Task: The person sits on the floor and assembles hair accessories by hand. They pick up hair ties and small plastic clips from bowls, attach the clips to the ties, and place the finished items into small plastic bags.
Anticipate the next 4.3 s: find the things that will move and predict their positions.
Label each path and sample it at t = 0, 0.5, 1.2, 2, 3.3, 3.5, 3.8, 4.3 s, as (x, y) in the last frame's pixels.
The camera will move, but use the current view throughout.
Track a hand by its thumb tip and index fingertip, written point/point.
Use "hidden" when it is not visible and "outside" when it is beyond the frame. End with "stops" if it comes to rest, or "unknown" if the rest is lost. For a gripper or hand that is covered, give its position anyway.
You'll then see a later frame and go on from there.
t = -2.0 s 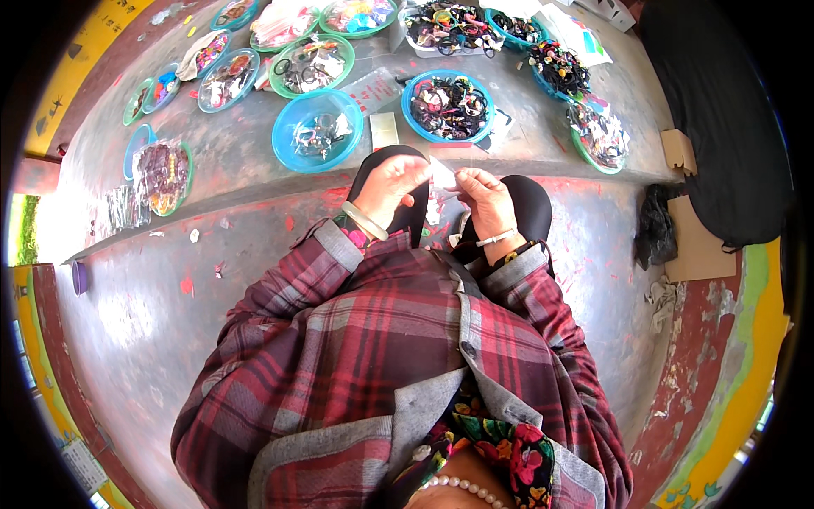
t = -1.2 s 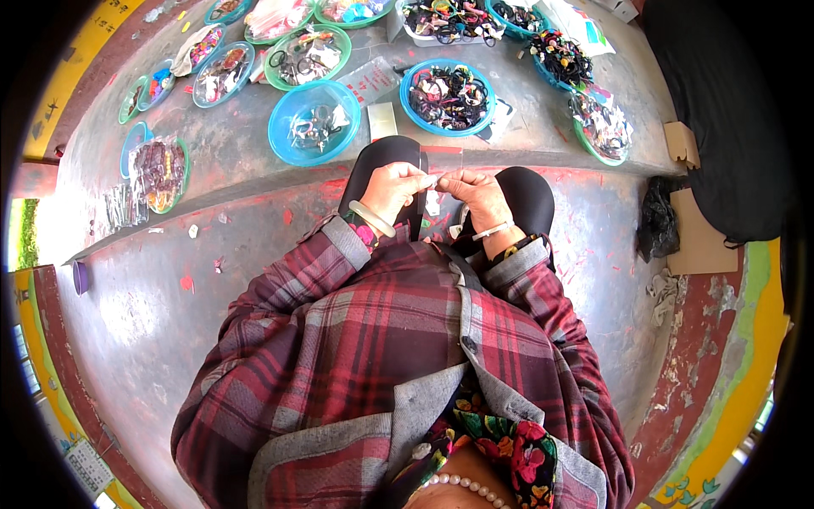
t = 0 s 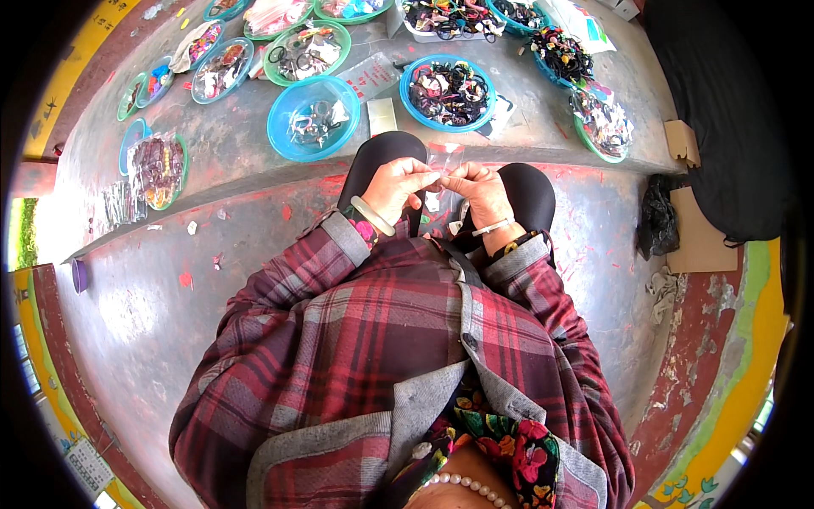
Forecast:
left hand: (431, 174)/(432, 176) (435, 177)/(435, 179) (427, 166)/(426, 162) (424, 167)/(425, 169) (414, 162)/(420, 161) (407, 153)/(415, 153) (419, 157)/(424, 155) (422, 166)/(437, 166)
right hand: (444, 180)/(451, 179) (437, 188)/(445, 182) (441, 181)/(452, 186) (442, 184)/(451, 169) (455, 175)/(449, 174) (457, 170)/(449, 176) (459, 167)/(448, 170) (458, 175)/(439, 176)

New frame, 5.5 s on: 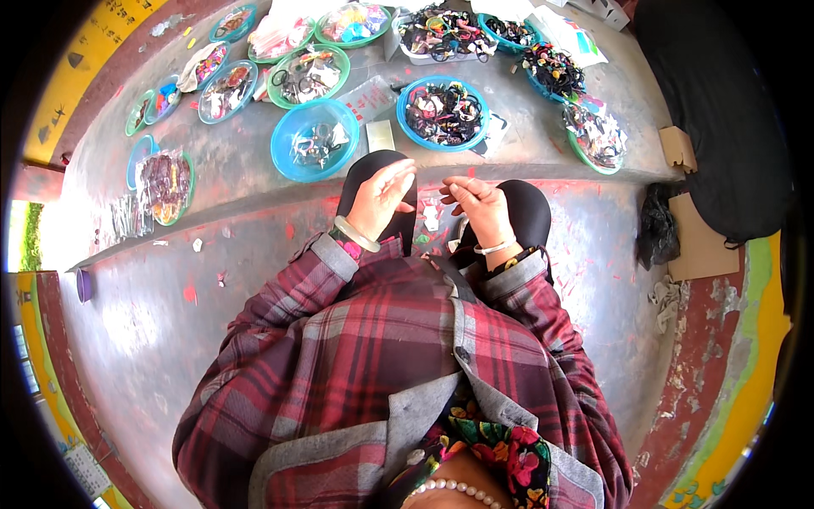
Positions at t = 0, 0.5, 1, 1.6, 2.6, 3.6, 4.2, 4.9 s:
small clear plastic bag: (426, 187) (430, 200) (399, 191) (350, 108) (378, 118) (378, 113) (383, 112) (373, 105)
dark purple ruffled hair tie: hidden hidden hidden hidden (458, 124) (409, 95) stops
left hand: (409, 179)/(413, 164) (429, 195)/(431, 193) (395, 188)/(402, 183) (346, 102)/(356, 100) (378, 112)/(378, 114) (371, 108)/(384, 101) (376, 111)/(391, 108) (360, 102)/(378, 98)
right hand: (451, 190)/(445, 182) (435, 219)/(431, 210) (408, 212)/(401, 200) (454, 114)/(453, 117) (457, 139)/(461, 139) (427, 91)/(426, 96) (426, 98)/(430, 91) (415, 116)/(413, 91)

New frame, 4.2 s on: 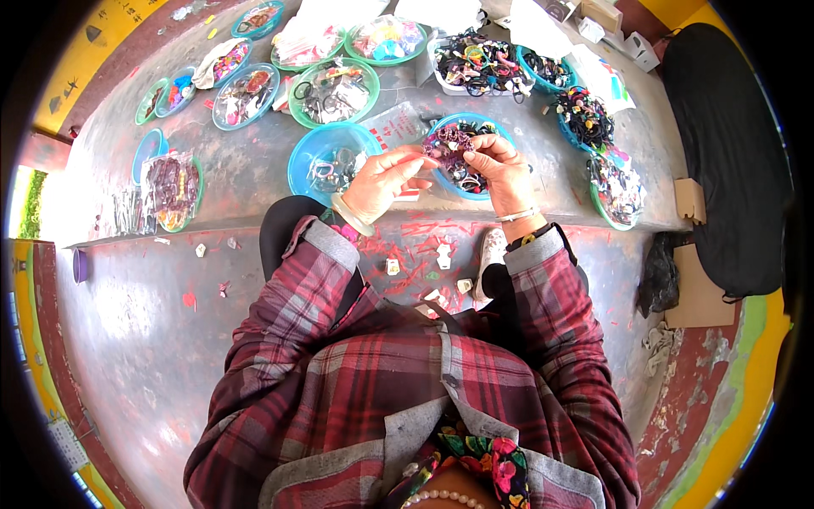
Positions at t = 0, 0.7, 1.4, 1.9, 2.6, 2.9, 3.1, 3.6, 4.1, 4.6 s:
small clear plastic bag: (420, 163) (411, 154) (418, 160) (425, 176) (425, 185) (429, 193) (427, 195) (429, 191) (429, 187) (431, 194)
dark purple ruffled hair tie: (449, 149) (446, 152) (455, 159) (446, 170) (443, 180) (440, 186) (443, 185) (442, 179) (443, 179) (437, 191)
left hand: (414, 162)/(429, 158) (398, 150)/(418, 147) (406, 154)/(424, 157) (428, 176)/(434, 178) (428, 194)/(439, 184) (429, 189)/(442, 185) (432, 186)/(443, 185) (428, 171)/(442, 171) (427, 170)/(439, 170) (430, 173)/(446, 176)
right hand: (469, 155)/(473, 147) (454, 171)/(456, 145) (463, 169)/(459, 150) (457, 175)/(445, 158) (451, 183)/(438, 167) (452, 184)/(441, 176) (449, 184)/(441, 175) (452, 174)/(452, 169) (454, 180)/(449, 161) (457, 181)/(447, 171)

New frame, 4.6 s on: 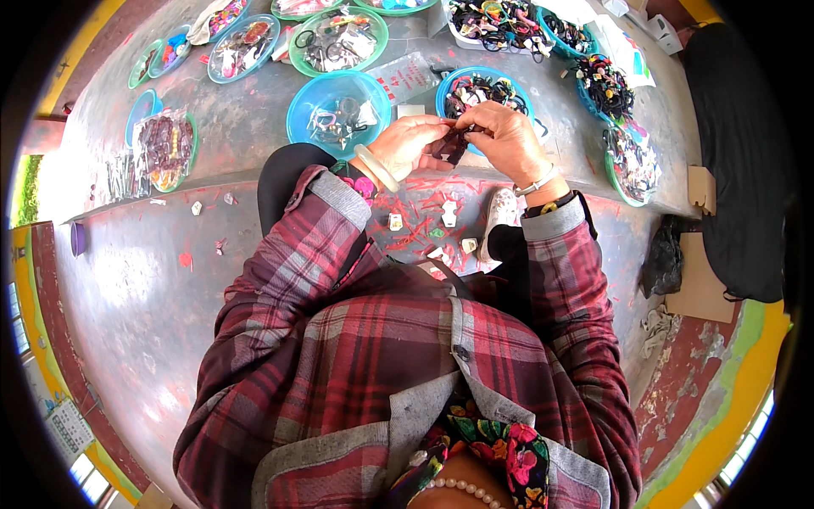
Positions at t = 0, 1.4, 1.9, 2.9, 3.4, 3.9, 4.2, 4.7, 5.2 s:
small clear plastic bag: (443, 146) (439, 141) (447, 127) (449, 119) (455, 118) (446, 121) (442, 124) stops
left hand: (443, 123)/(459, 128) (435, 113)/(453, 112) (431, 99)/(456, 94) (438, 122)/(444, 108) (440, 112)/(449, 110) (426, 102)/(438, 105) (428, 104)/(439, 107) (432, 108)/(441, 112) (433, 108)/(443, 112)
right hand: (472, 135)/(461, 123) (474, 128)/(451, 99) (453, 127)/(454, 119) (449, 124)/(450, 114) (453, 121)/(452, 114) (451, 121)/(455, 114) (453, 124)/(456, 105) (453, 138)/(450, 121) (458, 135)/(460, 122)

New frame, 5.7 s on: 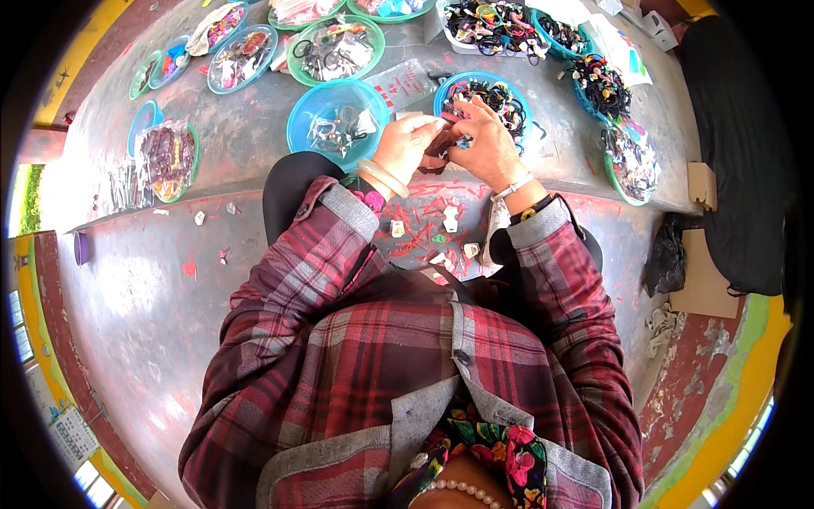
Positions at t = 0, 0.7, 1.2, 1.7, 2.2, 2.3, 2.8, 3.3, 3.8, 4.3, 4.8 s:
small clear plastic bag: (439, 143) (444, 145) (444, 150) (443, 154) (444, 158) (444, 158) (443, 152) (439, 139) (440, 129) stops
dark purple ruffled hair tie: (438, 150) (444, 154) (444, 157) (441, 163) (442, 170) (443, 170) (442, 162) (437, 152) (439, 142) (439, 138) (440, 134)
left hand: (436, 122)/(448, 124) (449, 143)/(453, 136) (446, 144)/(452, 141) (448, 146)/(456, 143) (448, 143)/(460, 138) (448, 140)/(459, 139) (440, 129)/(450, 130) (432, 121)/(439, 122) (431, 114)/(437, 115) (430, 112)/(436, 112) (427, 106)/(430, 108)
right hand: (453, 149)/(450, 137) (458, 137)/(455, 128) (463, 144)/(461, 135) (466, 148)/(461, 140) (462, 147)/(457, 142) (461, 146)/(458, 142) (459, 141)/(460, 135) (459, 134)/(461, 117) (452, 122)/(451, 122) (457, 120)/(458, 118) (461, 116)/(459, 117)

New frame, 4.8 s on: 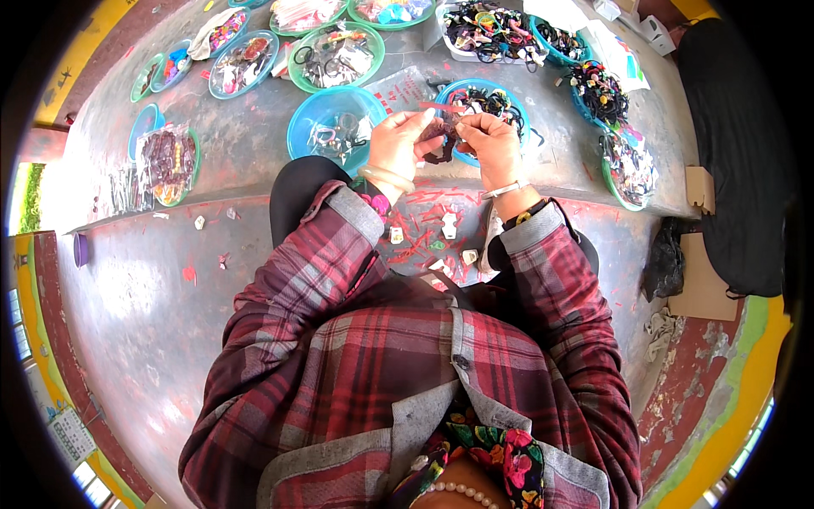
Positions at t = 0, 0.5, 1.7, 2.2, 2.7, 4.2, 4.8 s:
left hand: (426, 114)/(429, 115) (421, 110)/(430, 113) (427, 118)/(435, 119) (429, 119)/(438, 121) (425, 118)/(437, 118) (444, 147)/(451, 141) (446, 152)/(452, 149)
right hand: (459, 124)/(457, 125) (458, 122)/(456, 122) (460, 125)/(456, 124) (454, 132)/(453, 130) (460, 129)/(461, 125) (456, 143)/(457, 141) (455, 146)/(458, 149)

